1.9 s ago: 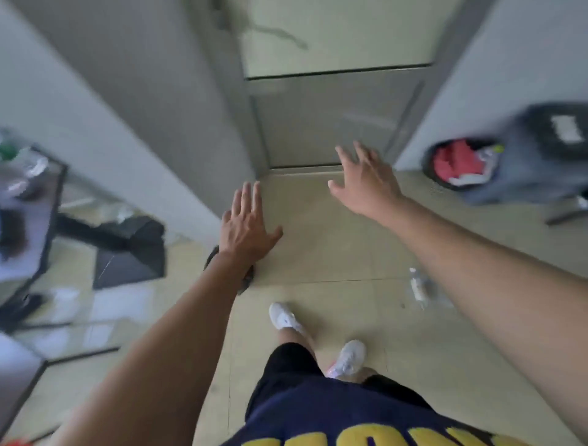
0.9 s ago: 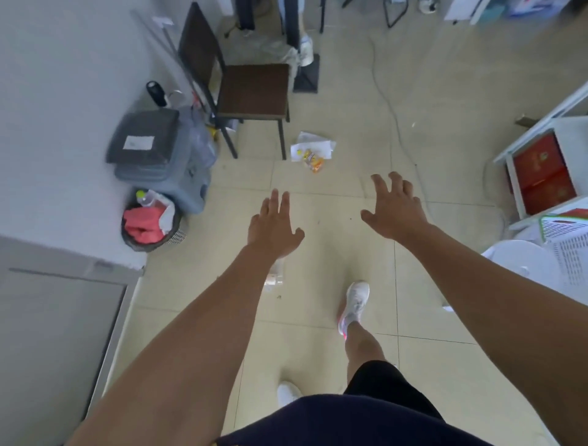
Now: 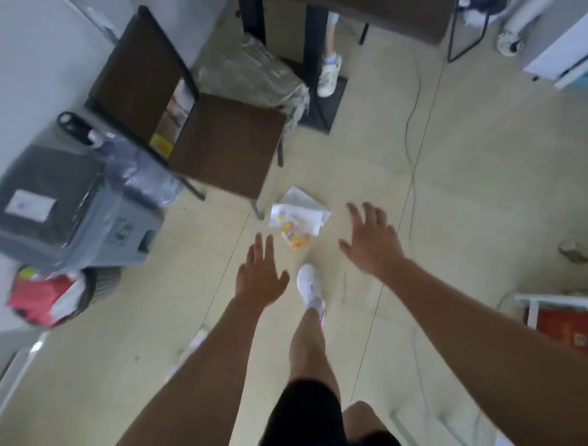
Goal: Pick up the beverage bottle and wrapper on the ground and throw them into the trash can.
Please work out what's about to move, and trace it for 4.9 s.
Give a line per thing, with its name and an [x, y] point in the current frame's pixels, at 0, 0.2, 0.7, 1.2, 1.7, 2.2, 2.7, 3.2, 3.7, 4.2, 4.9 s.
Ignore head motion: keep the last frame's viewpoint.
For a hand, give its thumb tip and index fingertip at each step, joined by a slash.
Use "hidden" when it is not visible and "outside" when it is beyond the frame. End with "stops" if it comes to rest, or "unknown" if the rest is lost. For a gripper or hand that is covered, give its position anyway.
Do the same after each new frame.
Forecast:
orange-labeled bottle with yellow cap: [291, 234] [291, 234] [291, 234] [297, 224] [290, 222] [307, 262] [370, 418] outside outside outside outside
white printed wrapper: [301, 212] [301, 212] [301, 212] [298, 209] [306, 197] [264, 181] [251, 439] outside outside outside outside
left hand: [286, 272]/[268, 236] [303, 232]/[279, 204] [305, 226]/[281, 221] [304, 220]/[291, 228] [294, 214]/[280, 228] [317, 245]/[304, 280] [377, 408]/outside outside outside outside outside
right hand: [341, 240]/[355, 202] [341, 195]/[347, 163] [316, 206]/[316, 186] [306, 214]/[310, 197] [312, 191]/[306, 189] [268, 161]/[262, 162] [227, 432]/[228, 405] outside outside outside outside

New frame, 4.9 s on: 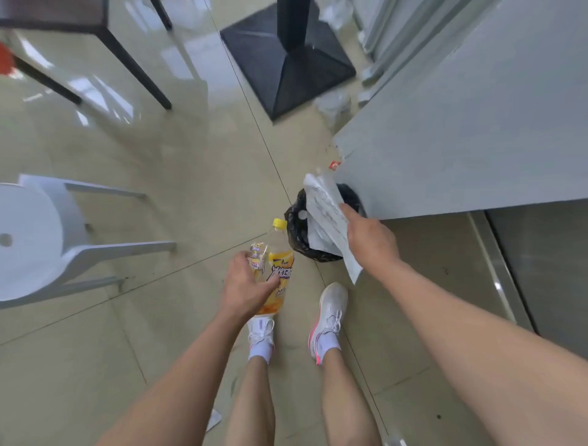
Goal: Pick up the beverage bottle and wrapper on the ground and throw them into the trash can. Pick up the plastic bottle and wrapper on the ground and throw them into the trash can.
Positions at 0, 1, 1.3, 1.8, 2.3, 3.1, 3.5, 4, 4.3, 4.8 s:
orange-labeled bottle with yellow cap: [275, 268] [328, 224] [323, 215] hidden hidden hidden hidden hidden hidden hidden
white printed wrapper: [329, 221] [346, 236] [341, 233] [351, 241] stops
small clear bottle with white cap: outside outside outside outside outside outside outside outside outside [395, 444]
left hand: [279, 275]/[255, 257] [337, 216]/[317, 205] [336, 209]/[314, 199] [447, 308]/[443, 230] outside outside outside outside outside outside
right hand: [357, 224]/[343, 201] [362, 230]/[360, 217] [362, 232]/[362, 217] [521, 326]/[549, 292] outside outside outside outside outside outside

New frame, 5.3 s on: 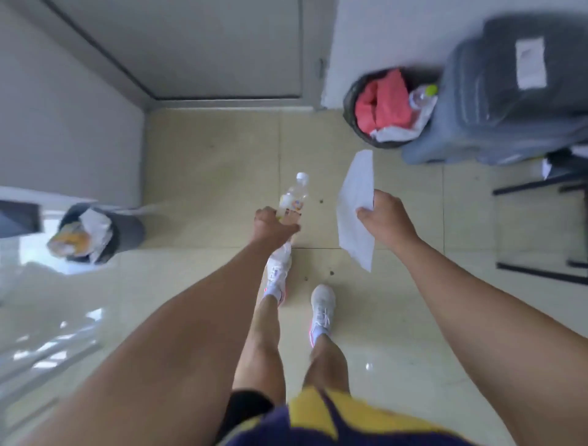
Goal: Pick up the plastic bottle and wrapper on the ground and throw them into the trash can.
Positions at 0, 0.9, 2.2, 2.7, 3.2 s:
small clear bottle with white cap: [291, 206] outside [56, 269] [57, 225] [77, 221]
plain translucent white wrapper: [356, 210] [38, 289] [87, 219] [81, 211] [89, 220]
left hand: [299, 227]/[278, 220] outside [55, 272]/[51, 280] [56, 234]/[46, 238] [79, 242]/[77, 240]
right hand: [364, 209]/[368, 213] outside [76, 229]/[77, 226] [62, 210]/[70, 221] [75, 224]/[75, 222]

